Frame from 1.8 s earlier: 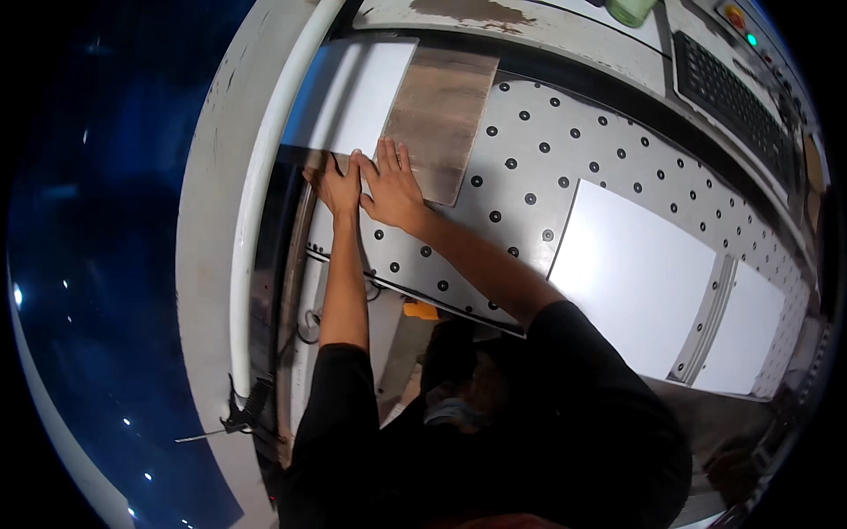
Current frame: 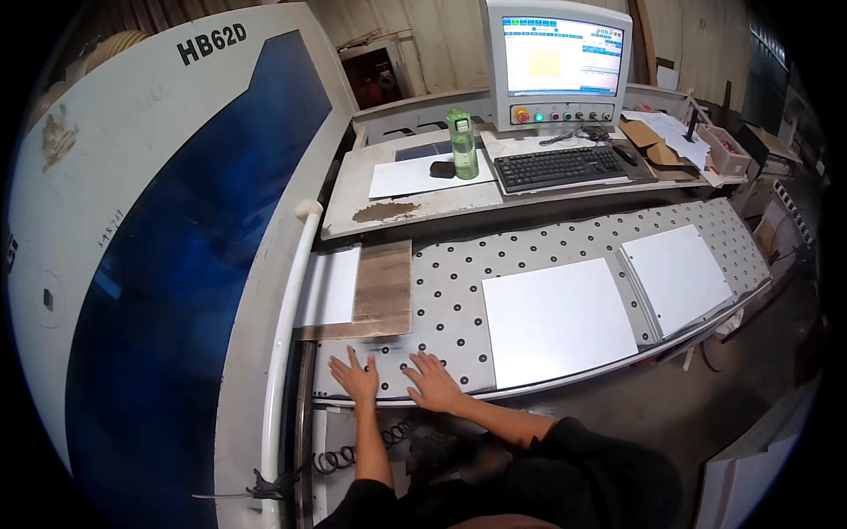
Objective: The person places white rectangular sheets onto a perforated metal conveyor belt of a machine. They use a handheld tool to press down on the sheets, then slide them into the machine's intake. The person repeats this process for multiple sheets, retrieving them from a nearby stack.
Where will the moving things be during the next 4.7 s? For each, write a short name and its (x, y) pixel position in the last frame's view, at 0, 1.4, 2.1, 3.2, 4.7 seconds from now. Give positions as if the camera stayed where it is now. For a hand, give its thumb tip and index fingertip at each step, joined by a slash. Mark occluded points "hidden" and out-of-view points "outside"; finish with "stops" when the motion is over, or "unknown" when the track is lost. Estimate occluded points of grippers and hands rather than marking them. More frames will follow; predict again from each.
black air blow gun with coiled hose: (269, 487) (267, 489) (326, 449) (620, 325) (689, 129)
left hand: (370, 356)/(347, 346) (264, 467)/(237, 490) (309, 460)/(312, 417) (664, 368)/(610, 358) (647, 230)/(613, 191)
right hand: (409, 389)/(405, 369) (411, 391)/(407, 370) (410, 392)/(407, 373) (416, 360)/(416, 351) (459, 395)/(459, 395)

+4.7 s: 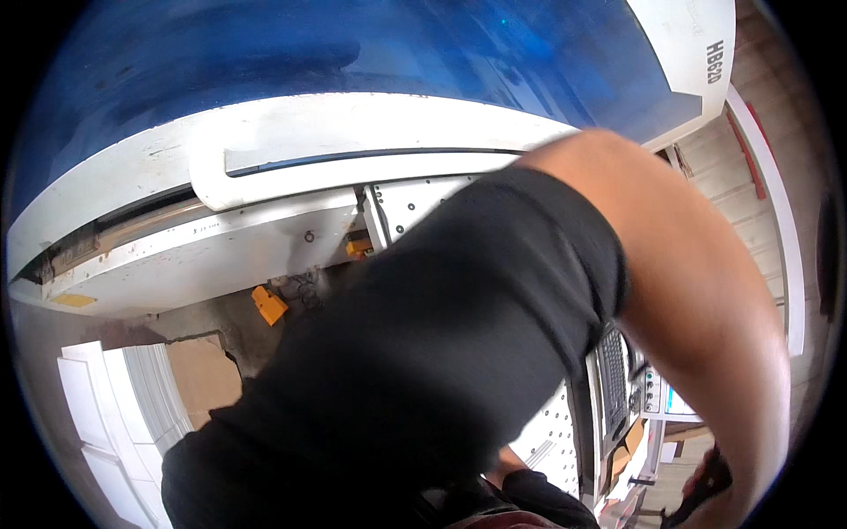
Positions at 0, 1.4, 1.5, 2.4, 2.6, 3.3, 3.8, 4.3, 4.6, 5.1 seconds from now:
white rectangular panel: (524, 229) (524, 229) (524, 229) (524, 229) (524, 229) (497, 214) (483, 276) (468, 270) (461, 267) (461, 267)
black air blow gun with coiled hose: (704, 483) (481, 408) (492, 417) (526, 337) (531, 322) (469, 376) (447, 334) (380, 225) (435, 206) (424, 273)
left hand: (645, 478)/(657, 449) (479, 334)/(489, 329) (446, 339)/(457, 336) (440, 322)/(441, 316) (435, 280)/(451, 282) (474, 242)/(484, 226) (442, 347)/(451, 316) (391, 220)/(383, 232) (449, 207)/(438, 213) (428, 301)/(415, 281)
right hand: (441, 358)/(439, 356) (478, 437)/(472, 403) (515, 462)/(498, 427) (495, 301)/(505, 289) (511, 367)/(513, 356) (457, 380)/(452, 384) (432, 349)/(457, 340) (481, 347)/(486, 340) (486, 356)/(485, 350) (491, 360)/(479, 358)

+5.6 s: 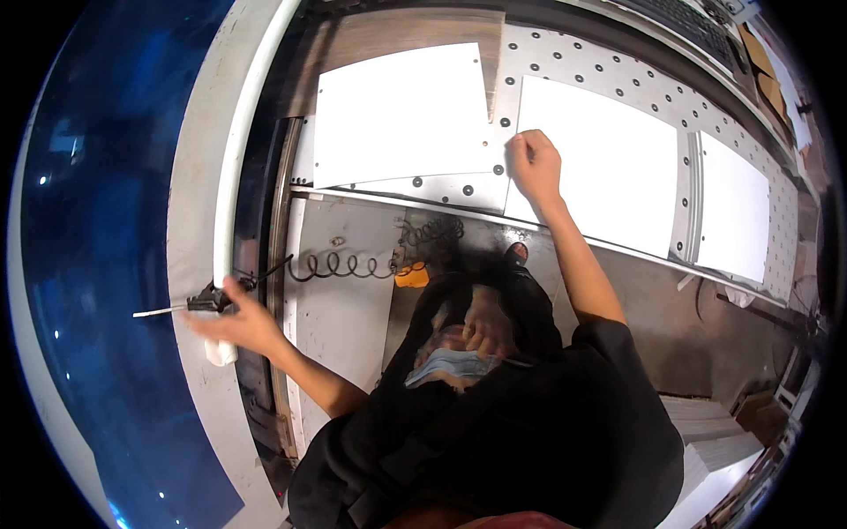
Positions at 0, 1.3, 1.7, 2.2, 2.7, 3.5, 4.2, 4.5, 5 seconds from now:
white rectangular panel: (401, 116) (575, 163) (697, 200) (729, 212) stops
white rectangular panel: (600, 163) (600, 163) (600, 163) (600, 163) (600, 163) (580, 151) (554, 157) (522, 138) (366, 83)
brown wood-grain board: (390, 33) (390, 33) (390, 33) (390, 33) (400, 55) (360, 64) stops
left hand: (221, 280)/(188, 307) (443, 131)/(438, 146) (627, 195)/(619, 175) (546, 146)/(548, 115) (424, 115)/(388, 90) (381, 126)/(356, 104) (478, 236)/(479, 242) (426, 204)/(427, 218) (402, 112)/(379, 93)
right hand: (517, 139)/(514, 144) (617, 260)/(622, 235) (707, 285)/(705, 270) (714, 246)/(724, 276) (671, 222)/(693, 212) (648, 195)/(665, 187) (633, 170)/(645, 164) (610, 174)/(620, 170) (516, 155)/(516, 138)

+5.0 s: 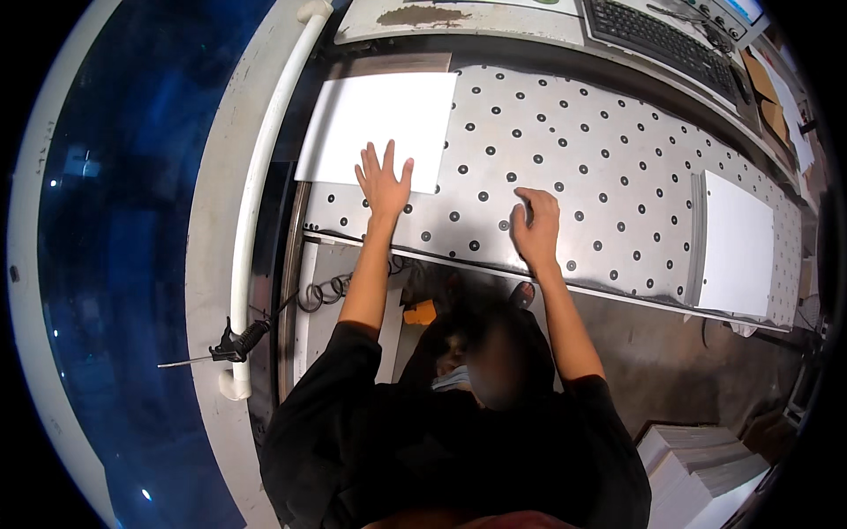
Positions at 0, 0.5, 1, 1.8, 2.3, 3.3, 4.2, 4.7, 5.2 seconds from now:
white rectangular panel: (377, 130) (350, 100) (339, 100) (335, 99) (326, 100) (331, 97) (301, 122) (322, 469) (322, 469)
brown wood-grain board: (397, 62) (397, 62) (397, 62) (403, 111) (402, 115) (411, 110) (403, 107) (380, 176) (380, 176)
left hand: (412, 162)/(390, 142) (371, 122)/(355, 106) (340, 123)/(328, 108) (344, 140)/(315, 147) (336, 146)/(311, 152) (351, 141)/(321, 147) (347, 136)/(341, 136) (430, 516)/outside outside
right hand: (521, 208)/(521, 191) (524, 206)/(521, 196) (524, 208)/(523, 198) (425, 170)/(425, 132) (404, 177)/(395, 145) (362, 173)/(356, 143) (364, 165)/(361, 142) (363, 167)/(350, 153) (398, 180)/(389, 167)

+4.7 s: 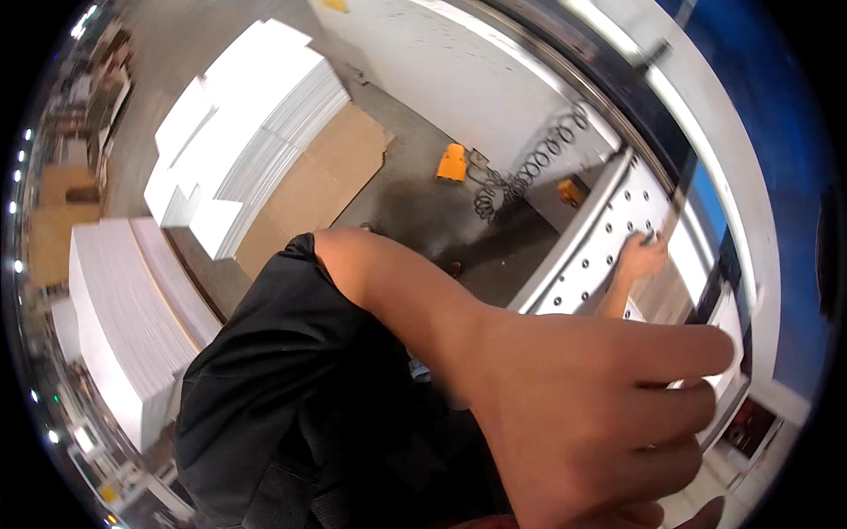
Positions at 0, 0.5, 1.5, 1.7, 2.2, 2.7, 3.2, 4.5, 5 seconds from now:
small stack of white panels: hidden hidden (194, 135) (194, 135) (194, 135) (201, 133) (203, 126) (235, 164) (397, 282)
left hand: (674, 442)/(674, 463) (172, 282)/(159, 289) (245, 220)/(243, 220) (227, 214)/(226, 216) (169, 172)/(170, 183) (178, 159)/(177, 177) (185, 165)/(188, 178) (183, 191)/(203, 201) (350, 167)/(364, 181)
right hand: (645, 235)/(660, 233) (622, 257)/(635, 257) (311, 115)/(309, 106) (261, 121)/(261, 116) (218, 110)/(227, 99) (207, 106)/(227, 86) (211, 109)/(228, 87) (259, 148)/(285, 163) (386, 359)/(406, 366)

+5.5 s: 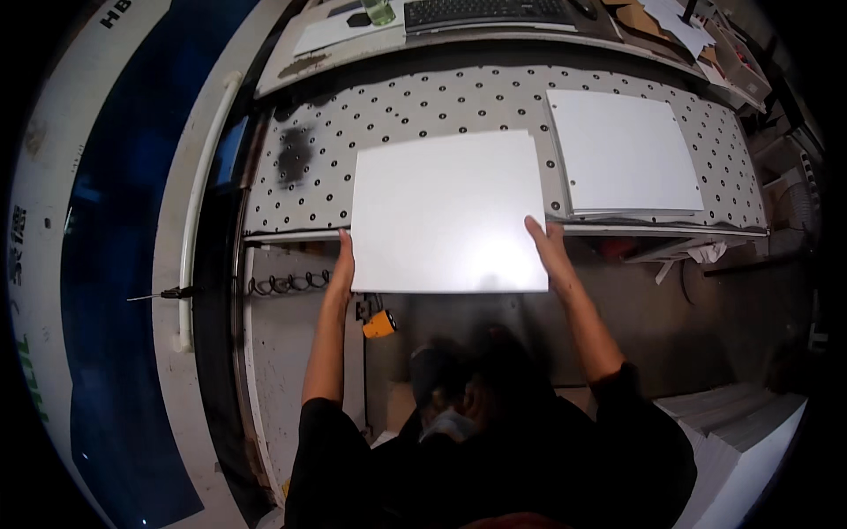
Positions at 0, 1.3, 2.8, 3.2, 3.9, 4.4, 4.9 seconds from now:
black air blow gun with coiled hose: (177, 292) (177, 292) (393, 402) (508, 512) (530, 461) (433, 481) (311, 383)
small stack of white panels: (447, 214) (417, 169) stops
left hand: (342, 230)/(362, 242) (229, 272)/(197, 299) (406, 392)/(399, 392) (502, 506)/(511, 499) (524, 452)/(533, 449) (427, 475)/(440, 469) (320, 370)/(328, 363)
right hand: (528, 221)/(538, 225) (443, 246)/(441, 237) (396, 240)/(391, 232) (362, 366)/(356, 360) (379, 399)/(375, 393) (392, 333)/(387, 331) (367, 307)/(343, 301)

